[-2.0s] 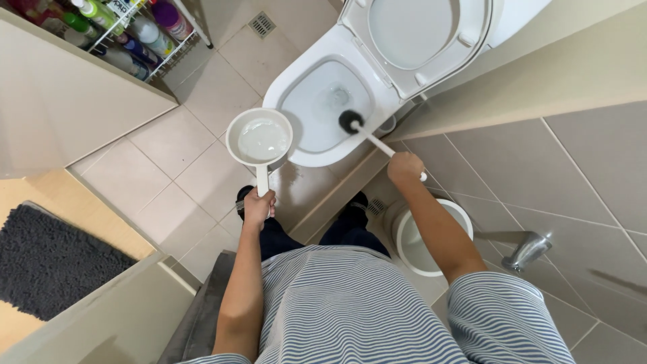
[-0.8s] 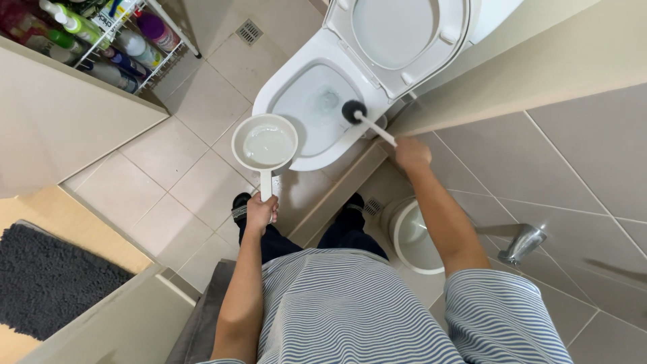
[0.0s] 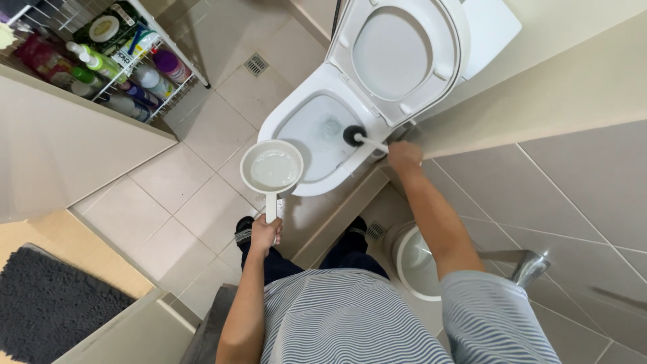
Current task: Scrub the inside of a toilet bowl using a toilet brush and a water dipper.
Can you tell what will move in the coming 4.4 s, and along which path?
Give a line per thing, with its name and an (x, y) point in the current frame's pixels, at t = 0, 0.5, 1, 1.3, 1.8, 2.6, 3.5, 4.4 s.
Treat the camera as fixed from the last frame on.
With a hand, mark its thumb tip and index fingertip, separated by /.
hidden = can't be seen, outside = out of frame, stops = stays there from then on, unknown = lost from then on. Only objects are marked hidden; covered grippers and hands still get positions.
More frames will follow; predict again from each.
white plastic water dipper: (272, 171) (267, 170) (271, 165) (287, 146) (290, 132) (267, 175) (257, 175) (264, 172)
toilet brush with white handle and black bristles: (373, 145) (365, 131) (348, 152) (334, 161) (339, 167) (334, 124) (338, 127) (356, 125)
left hand: (280, 219)/(279, 221) (277, 218)/(276, 221) (281, 209)/(277, 214) (292, 188)/(283, 189) (302, 169)/(293, 169) (276, 215)/(274, 221) stops
right hand: (394, 153)/(394, 153) (382, 136)/(383, 132) (365, 171)/(363, 168) (357, 186)/(354, 180) (357, 191)/(355, 181) (337, 137)/(338, 138) (351, 143)/(350, 135) (380, 137)/(379, 137)

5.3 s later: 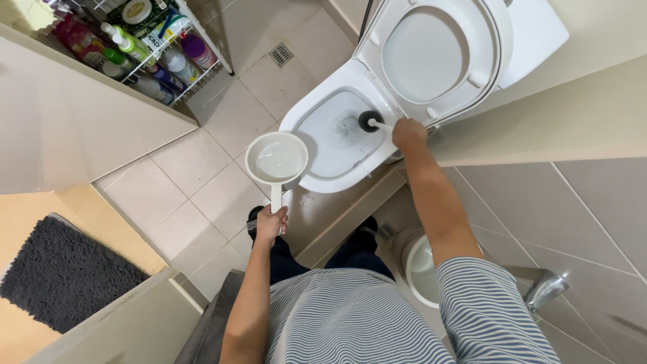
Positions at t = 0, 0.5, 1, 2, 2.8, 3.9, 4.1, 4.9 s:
white plastic water dipper: (277, 163) (273, 169) (269, 167) (266, 170) (270, 166) stops
toilet brush with white handle and black bristles: (383, 126) (324, 155) (303, 143) (323, 148) (319, 158) (343, 136) (338, 141) (312, 188)
right hand: (400, 132)/(402, 132) (338, 173)/(333, 171) (322, 160)/(321, 155) (327, 176)/(328, 168) (322, 192)/(326, 181) (337, 160)/(331, 169) (334, 162)/(328, 172) (316, 204)/(313, 216)

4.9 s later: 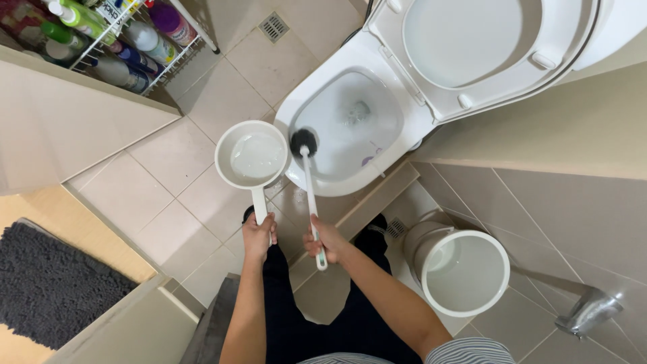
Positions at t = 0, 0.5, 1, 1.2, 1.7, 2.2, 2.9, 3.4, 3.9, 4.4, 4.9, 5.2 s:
white plastic water dipper: (253, 161) (250, 162) (251, 162) (252, 162) (255, 164) (252, 169) (250, 169) (253, 168) (260, 164) (272, 164) (286, 157) (290, 157)
toilet brush with white handle and black bristles: (309, 188) (329, 145) (324, 152) (321, 198) (336, 203) (335, 195) (317, 174) (328, 150) (357, 126) (415, 126) (406, 105) (421, 120)
left hand: (272, 214)/(271, 217) (271, 215)/(270, 219) (272, 215)/(272, 218) (273, 215)/(272, 219) (274, 218)/(273, 222) (273, 220)/(273, 224) (272, 219)/(271, 223) (273, 218)/(272, 222) (277, 217)/(275, 221) (285, 217)/(283, 221) (295, 210)/(294, 212) (297, 212)/(295, 214)
right hand: (315, 208)/(312, 223) (325, 172)/(321, 184) (318, 183)/(318, 193) (326, 229)/(327, 232) (348, 239)/(356, 233) (355, 233)/(354, 210) (326, 193)/(324, 181) (338, 161)/(331, 154) (364, 150)/(364, 135) (445, 151)/(436, 135) (447, 137)/(430, 120) (455, 147)/(440, 131)

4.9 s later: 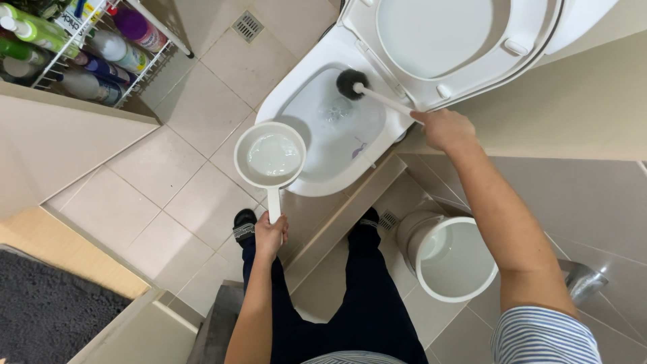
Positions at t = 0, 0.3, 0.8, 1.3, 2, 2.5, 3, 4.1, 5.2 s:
white plastic water dipper: (271, 162) (275, 161) (266, 164) (269, 155) (277, 150) (256, 164) (253, 169) (252, 167) (260, 166)
toilet brush with white handle and black bristles: (387, 102) (404, 116) (382, 143) (344, 171) (335, 187) (331, 194) (318, 175) (334, 124) (347, 178)
left hand: (284, 214)/(283, 217) (286, 216)/(285, 218) (280, 218)/(278, 221) (277, 213)/(271, 211) (283, 206)/(273, 205) (271, 217)/(268, 220) (270, 219)/(267, 224) (269, 218)/(267, 223) (275, 219)/(273, 222)
right hand: (430, 132)/(412, 116) (438, 141)/(424, 126) (408, 169)/(400, 152) (366, 202)/(361, 184) (359, 217)/(353, 200) (356, 225)/(351, 206) (336, 205)/(333, 187) (339, 157)/(344, 145) (369, 208)/(364, 193)

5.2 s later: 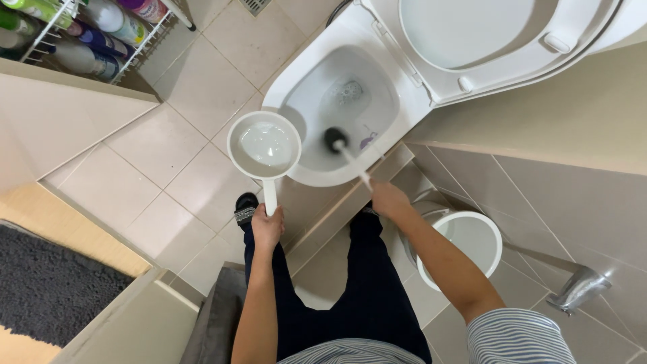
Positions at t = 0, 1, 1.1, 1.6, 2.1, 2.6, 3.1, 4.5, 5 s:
toilet brush with white handle and black bristles: (355, 165) (369, 94) (352, 94) (340, 114) (336, 115) (342, 171) (348, 172) (313, 157) (361, 97)
right hand: (377, 196)/(372, 181) (389, 133)/(386, 116) (374, 133)/(370, 114) (344, 152)/(349, 140) (336, 152)/(341, 142) (355, 205)/(357, 189) (359, 206)/(360, 188) (325, 191)/(330, 174) (369, 135)/(372, 120)

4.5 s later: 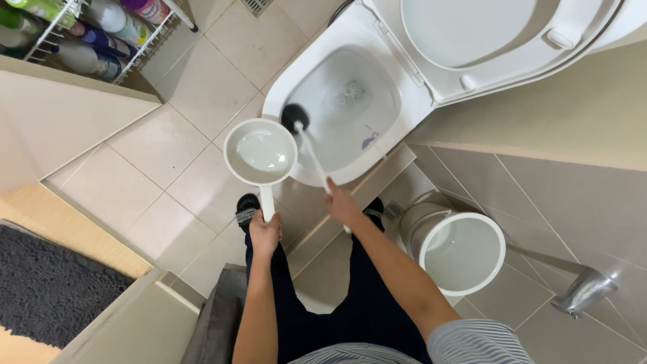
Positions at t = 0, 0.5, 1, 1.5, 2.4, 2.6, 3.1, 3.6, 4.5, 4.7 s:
white plastic water dipper: (261, 158) (261, 157) (265, 154) (267, 155) (256, 161) (256, 161) (259, 158) (257, 172) (249, 189) (243, 192)
toilet brush with white handle and black bristles: (314, 159) (363, 98) (330, 142) (376, 104) (339, 115) (311, 161) (324, 178) (367, 171) (334, 166) (371, 169)
left hand: (278, 210)/(275, 215) (278, 210)/(275, 215) (280, 208)/(278, 212) (282, 210)/(279, 213) (274, 213)/(272, 219) (275, 214)/(273, 219) (277, 213)/(275, 218) (275, 228)/(272, 232) (270, 247)/(267, 252) (269, 250)/(266, 255)
right hand: (327, 193)/(331, 176) (370, 136)/(373, 122) (353, 173)/(349, 155) (399, 144)/(391, 127) (338, 157)/(344, 145) (328, 199)/(327, 183) (344, 214)/(342, 196) (379, 212)/(383, 197) (352, 196)/(354, 193) (387, 196)/(388, 190)

